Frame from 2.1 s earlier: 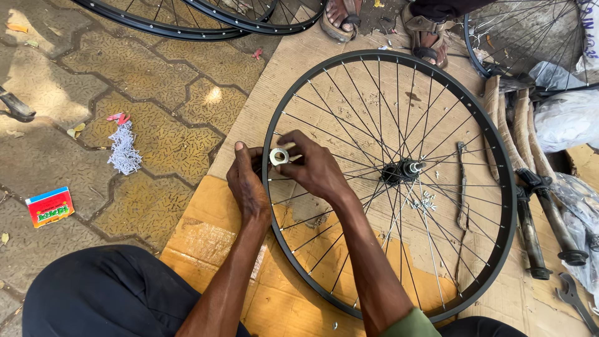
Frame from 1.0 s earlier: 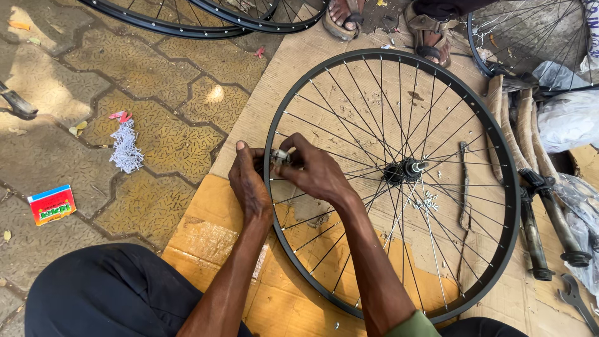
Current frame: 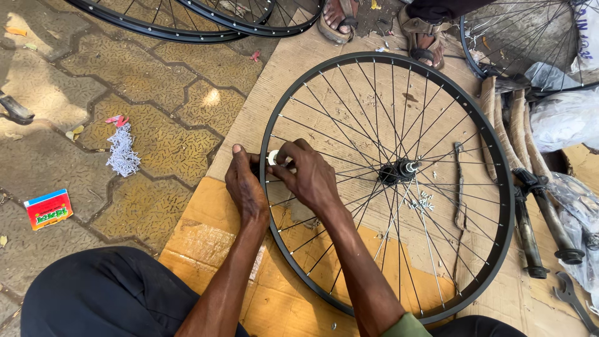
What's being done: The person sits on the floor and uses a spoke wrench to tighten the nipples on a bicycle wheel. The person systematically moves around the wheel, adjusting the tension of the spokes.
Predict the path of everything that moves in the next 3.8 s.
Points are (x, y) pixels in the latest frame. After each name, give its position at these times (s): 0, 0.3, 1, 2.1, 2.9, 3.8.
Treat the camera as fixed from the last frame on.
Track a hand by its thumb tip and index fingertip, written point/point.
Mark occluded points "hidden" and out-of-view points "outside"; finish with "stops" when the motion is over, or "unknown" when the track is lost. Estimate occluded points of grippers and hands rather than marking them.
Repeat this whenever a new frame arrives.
round silver spoke wrench: (275, 158) (288, 175) (275, 178) stops
right hand: (272, 170)/(283, 164) (289, 188)/(286, 168) (274, 188)/(282, 164) (271, 186)/(273, 174) (277, 196)/(279, 177) (276, 174)/(277, 176)

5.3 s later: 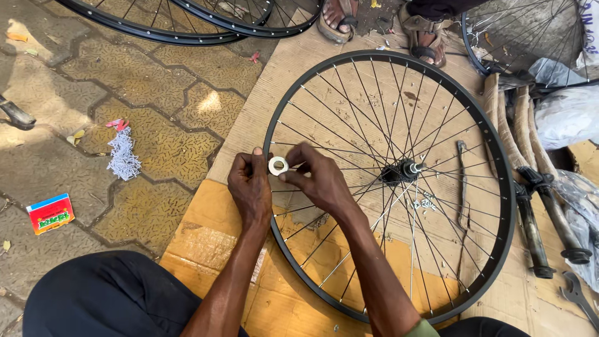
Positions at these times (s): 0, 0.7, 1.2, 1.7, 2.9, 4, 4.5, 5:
round silver spoke wrench: (278, 166) (277, 166) (278, 169) (278, 169) (278, 168) (277, 170) (282, 153) (279, 159)
left hand: (258, 147)/(264, 166) (252, 150)/(261, 171) (253, 152)/(263, 167) (253, 150)/(263, 168) (254, 151)/(260, 174) (257, 154)/(262, 159) (264, 145)/(274, 138) (254, 149)/(261, 172)
right hand: (277, 175)/(285, 162) (269, 179)/(275, 162) (283, 179)/(289, 170) (282, 181)/(286, 169) (275, 183)/(283, 170) (278, 178)/(287, 171) (290, 160)/(296, 152) (284, 165)/(294, 162)

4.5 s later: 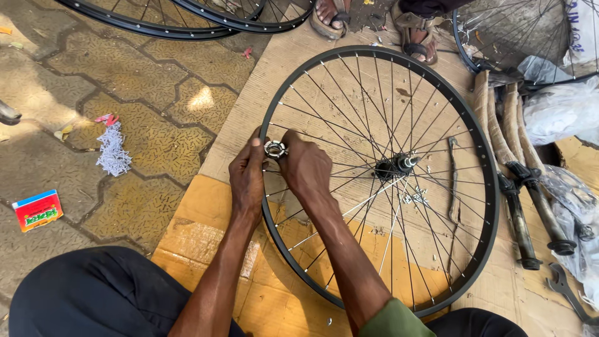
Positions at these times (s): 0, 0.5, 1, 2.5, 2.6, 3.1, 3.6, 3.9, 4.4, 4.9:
round silver spoke wrench: (274, 149) (272, 155) (271, 153) (271, 152) (273, 154) (269, 152) (271, 153) (270, 154) (276, 174) (271, 175)
left hand: (256, 140)/(266, 133) (246, 145)/(253, 168) (246, 144)/(255, 158) stops
right hand: (282, 155)/(288, 148) (276, 161)/(287, 158) (267, 168)/(277, 148) (274, 151)/(276, 153) (279, 141)/(282, 147) (268, 154)/(282, 153) (268, 166)/(277, 149) (268, 165)/(277, 158) (284, 183)/(278, 169) (265, 180)/(269, 159)

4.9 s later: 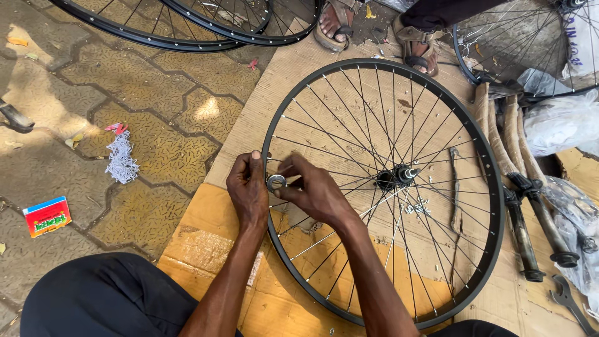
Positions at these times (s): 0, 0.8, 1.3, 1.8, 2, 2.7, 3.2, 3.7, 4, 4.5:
round silver spoke wrench: (276, 183) (277, 182) (276, 185) (277, 186) (276, 182) (277, 182) (277, 182) (277, 182) (278, 183) (280, 200)
right hand: (271, 189)/(274, 168) (272, 196)/(273, 167) (278, 194)/(280, 182) (281, 198)/(281, 184) (273, 192)/(275, 169) (278, 200)/(280, 179) (277, 195)/(280, 182) (273, 197)/(279, 180) (277, 196)/(284, 185) (280, 210)/(274, 186)

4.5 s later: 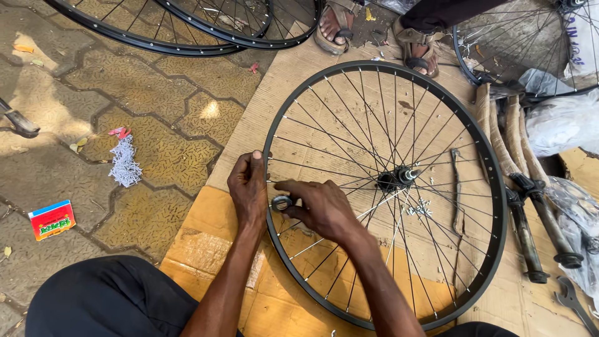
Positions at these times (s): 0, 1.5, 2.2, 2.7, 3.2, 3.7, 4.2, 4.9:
round silver spoke wrench: (281, 202) (278, 149) stops
left hand: (256, 154)/(267, 166) (263, 156)/(270, 148) stops
right hand: (281, 212)/(275, 189) (277, 151)/(288, 150) (284, 161)/(293, 155) (276, 164)/(284, 147) (274, 154)/(287, 142) (281, 158)/(298, 146) (282, 153)/(296, 144) (274, 161)/(286, 150)

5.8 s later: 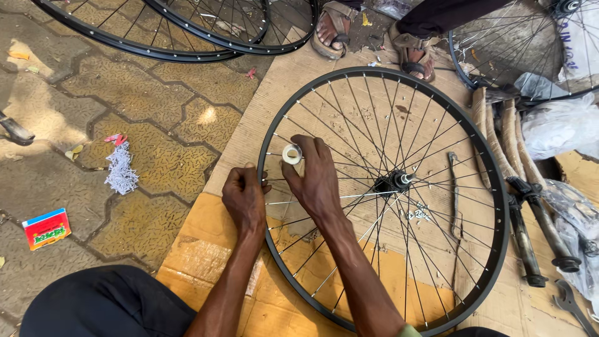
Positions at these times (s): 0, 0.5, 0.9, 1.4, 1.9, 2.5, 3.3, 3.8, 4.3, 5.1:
round silver spoke wrench: (291, 154) (280, 163) (278, 157) (279, 159) (279, 160) (278, 156) (278, 157) (280, 158) (278, 159) (277, 179)
left hand: (249, 165)/(260, 178) (258, 159)/(269, 160) (261, 160)/(266, 152) (261, 159)/(267, 155) (260, 159)/(268, 154) (259, 161)/(267, 158) (256, 160)/(268, 156) (257, 161)/(268, 157) (257, 161)/(268, 156) (252, 160)/(262, 177)
right hand: (284, 162)/(295, 142) (278, 171)/(280, 162) (278, 159)/(287, 143) (285, 171)/(290, 162) (280, 173)/(287, 167) (275, 166)/(285, 149) (274, 164)/(286, 147) (278, 170)/(290, 157) (276, 167)/(284, 162) (280, 188)/(280, 173)

